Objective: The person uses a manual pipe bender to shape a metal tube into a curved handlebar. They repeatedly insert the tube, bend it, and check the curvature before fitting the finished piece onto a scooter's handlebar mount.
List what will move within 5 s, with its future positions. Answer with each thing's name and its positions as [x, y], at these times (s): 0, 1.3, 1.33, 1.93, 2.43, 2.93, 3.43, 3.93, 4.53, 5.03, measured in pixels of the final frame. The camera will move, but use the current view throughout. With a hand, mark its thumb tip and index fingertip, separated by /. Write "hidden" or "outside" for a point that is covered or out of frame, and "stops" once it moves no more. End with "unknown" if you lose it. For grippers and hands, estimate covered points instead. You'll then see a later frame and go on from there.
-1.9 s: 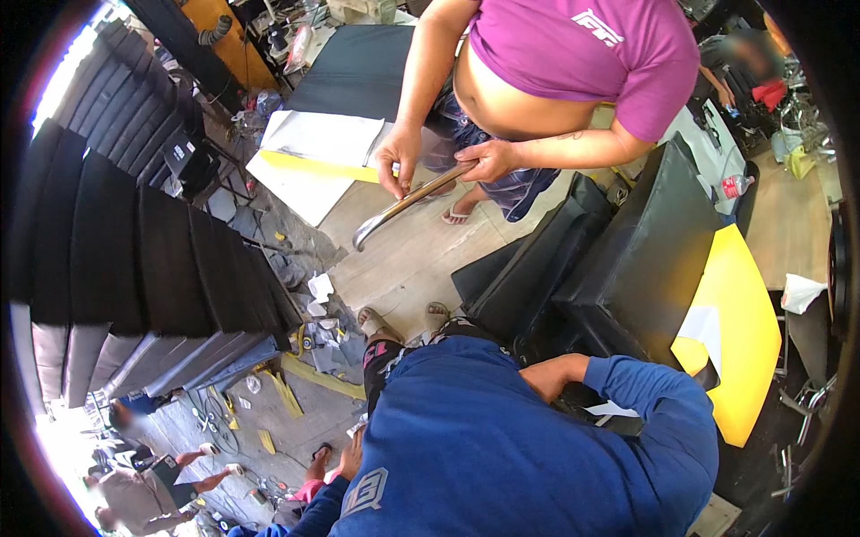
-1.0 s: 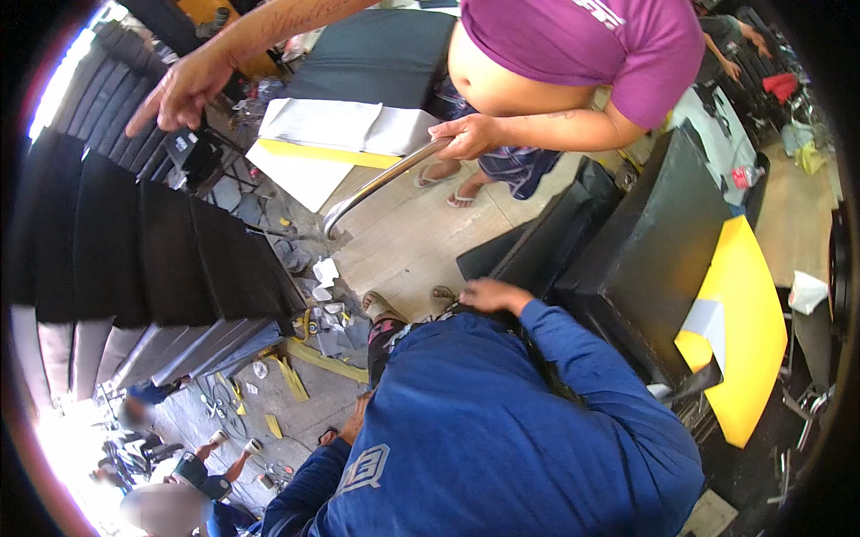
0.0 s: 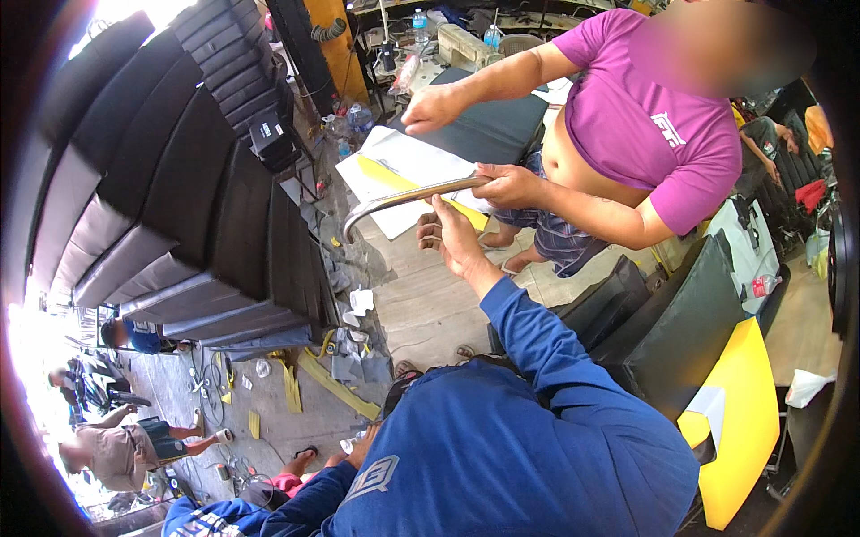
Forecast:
curved chrome metal tube: [410, 196] [342, 338] [336, 344] [230, 410] [197, 416] [129, 411] [130, 394] [118, 399] [106, 379] [85, 364]
left hand: [394, 438]/[394, 423] [355, 356]/[348, 339] [344, 355]/[339, 338] [232, 406]/[233, 392] [210, 420]/[211, 417] [134, 411]/[131, 408] [132, 398]/[131, 399] [122, 404]/[124, 408] [103, 387]/[104, 389] [83, 368]/[85, 372]
right hand: [439, 196]/[425, 203] [367, 324]/[352, 332] [357, 333]/[343, 339] [287, 398]/[296, 402] [261, 391]/[253, 387] [195, 388]/[191, 384] [130, 381]/[134, 383] [103, 387]/[105, 391] [89, 361]/[92, 367] [74, 354]/[75, 354]

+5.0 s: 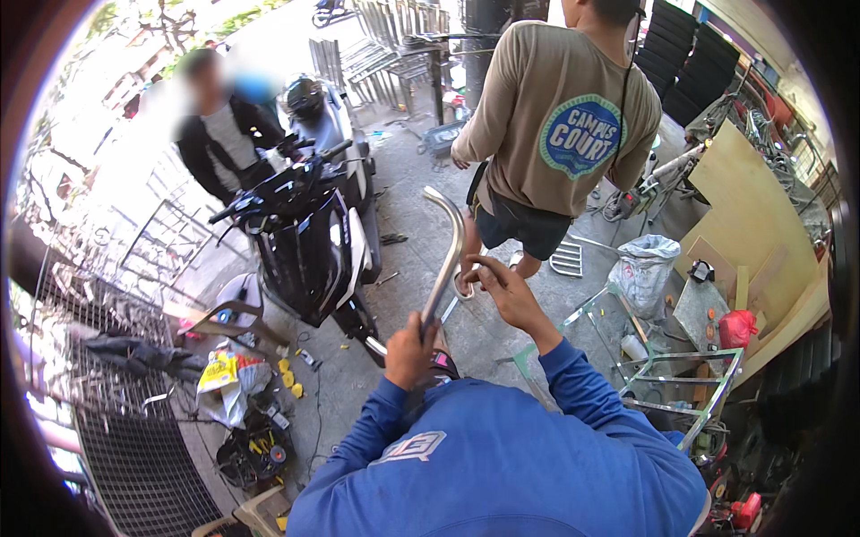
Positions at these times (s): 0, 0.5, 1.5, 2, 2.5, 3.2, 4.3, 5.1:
curved chrome metal tube: [437, 295] [395, 100] [413, 62] [412, 64] stops
metal tool with rusty head: hidden hidden [423, 41] [423, 41] [437, 29] [462, 45] [484, 57] [482, 66]
left hand: [436, 323]/[420, 324] [395, 110]/[382, 117] [412, 65]/[406, 67] [410, 66]/[402, 68] stops
right hand: [482, 270]/[471, 257] [438, 111]/[452, 97] [463, 68]/[464, 72] [429, 43]/[438, 45] [447, 31]/[451, 36] [467, 49]/[471, 54] [491, 59]/[490, 64] [485, 68]/[485, 71]

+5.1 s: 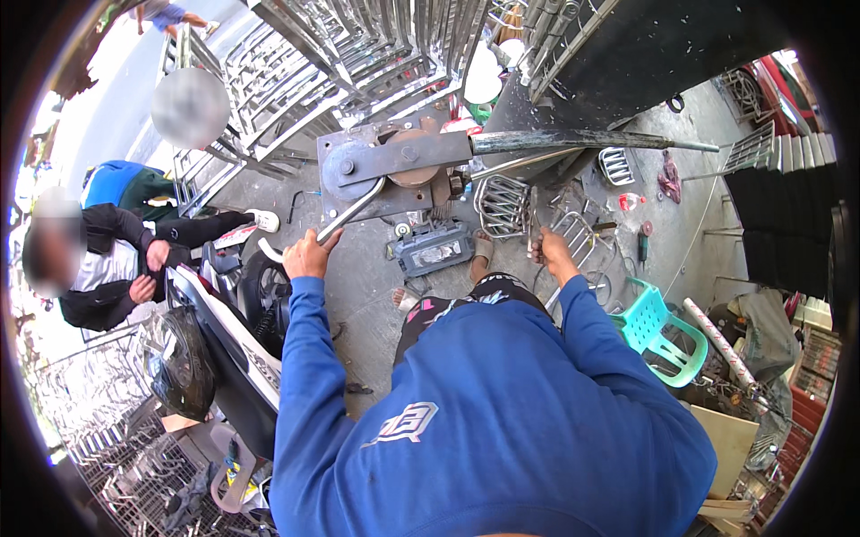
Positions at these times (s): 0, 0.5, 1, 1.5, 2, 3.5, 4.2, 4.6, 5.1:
curved chrome metal tube: [341, 220] [343, 228] [338, 227] [338, 216] [327, 222] [345, 226] [350, 226] [349, 225] [389, 217]
pipe bender's long lever: [578, 138] [578, 138] [578, 138] [578, 138] [578, 138] [582, 160] [583, 174] stops
metal tool with rusty head: [535, 228] [524, 227] [521, 223] [530, 279] hidden hidden hidden hidden hidden
left hand: [343, 232]/[315, 247] [345, 235]/[321, 248] [347, 233]/[321, 247] [337, 231]/[314, 239] [325, 233]/[304, 246] [351, 234]/[325, 252] [359, 231]/[333, 251] [364, 229]/[338, 248] [398, 221]/[387, 241]
right hand: [541, 226]/[537, 239] [538, 226]/[540, 247] [527, 223]/[527, 237] [531, 288]/[525, 294] [537, 321]/[542, 325] [584, 143]/[583, 144] [591, 161]/[587, 165] stops

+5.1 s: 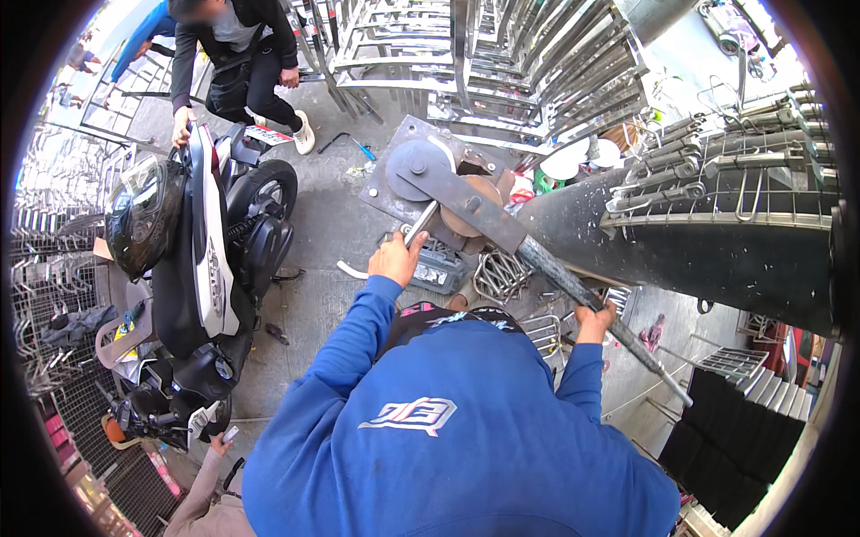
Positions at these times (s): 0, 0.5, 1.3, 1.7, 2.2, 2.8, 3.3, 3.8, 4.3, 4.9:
curved chrome metal tube: [417, 228] [419, 222] [417, 221] [415, 212] [425, 204] [433, 206] [423, 210] stops
pipe bender's long lever: [591, 302] [593, 294] [592, 294] [590, 286] [577, 268] [596, 288] [601, 294] [593, 285] [592, 295] [588, 306]
left hand: [423, 238]/[400, 245] [417, 239]/[402, 233] [412, 251]/[405, 230] [421, 235]/[402, 225] [433, 225]/[422, 217] [439, 232]/[425, 225] [428, 228]/[427, 230] [429, 228]/[429, 230] [432, 227]/[429, 228] [433, 228]/[426, 239]
right hand: [610, 299]/[604, 298] [606, 286]/[602, 287] [603, 284]/[595, 281] [602, 277]/[594, 271] [610, 270]/[595, 262] [614, 273]/[583, 280] [634, 309]/[636, 311] [637, 307]/[636, 310] [632, 321]/[630, 324] [626, 335]/[624, 336]

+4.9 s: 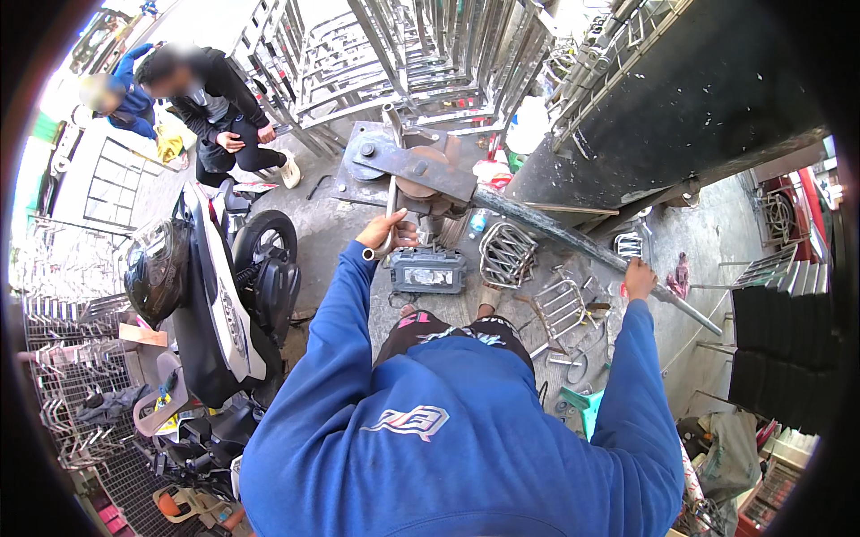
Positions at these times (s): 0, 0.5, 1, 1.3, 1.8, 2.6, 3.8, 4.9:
left hand: [402, 205]/[400, 218] [408, 207]/[399, 218] [407, 198]/[400, 207] [409, 199]/[401, 207] [390, 205]/[397, 215] [391, 213]/[398, 223] [393, 222]/[397, 230] [397, 221]/[400, 230]
right hand: [635, 259]/[636, 264] [637, 246]/[637, 253] [637, 245]/[638, 254] [637, 252]/[637, 261] [635, 237]/[636, 245] [636, 252]/[635, 261] [638, 243]/[638, 251] [637, 239]/[638, 246]

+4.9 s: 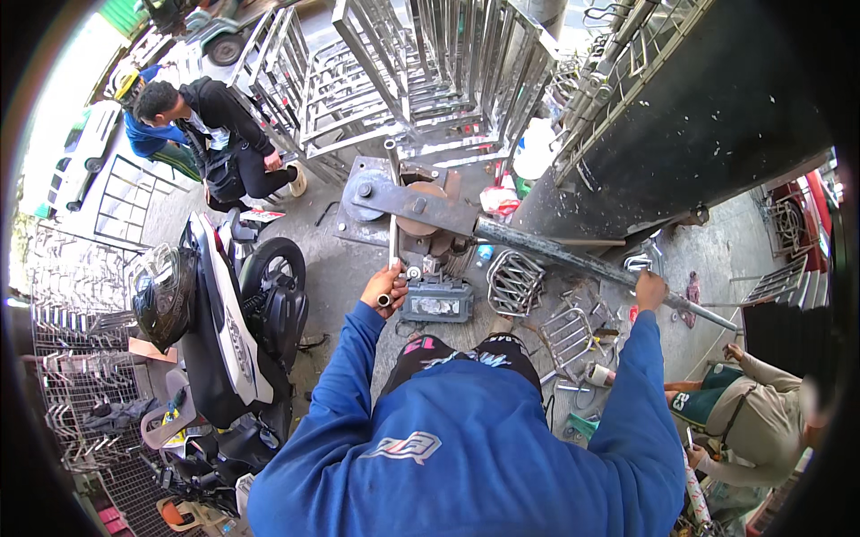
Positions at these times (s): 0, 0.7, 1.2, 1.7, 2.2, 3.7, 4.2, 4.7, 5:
curved chrome metal tube: [394, 235] [392, 230] [392, 229] [387, 231] [385, 227] [381, 228] [378, 224] [386, 237] [377, 230]
pipe bender's long lever: [591, 267] [589, 275] [592, 280] [587, 271] [592, 270] [577, 278] [593, 282] [594, 269] [585, 254]
left hand: [397, 260]/[401, 269] [396, 245]/[398, 256] [386, 247]/[402, 251] [380, 255]/[394, 253] [379, 251]/[392, 249] [367, 255]/[374, 259] [359, 247]/[367, 249] [367, 252]/[372, 253] [357, 238]/[359, 243]
right hand: [644, 269]/[645, 276] [643, 278]/[644, 288] [642, 288]/[642, 297] [663, 291]/[663, 293] [667, 307]/[667, 304] [679, 323]/[678, 323] [683, 330]/[682, 329] [685, 329]/[683, 327] [695, 325]/[695, 321]

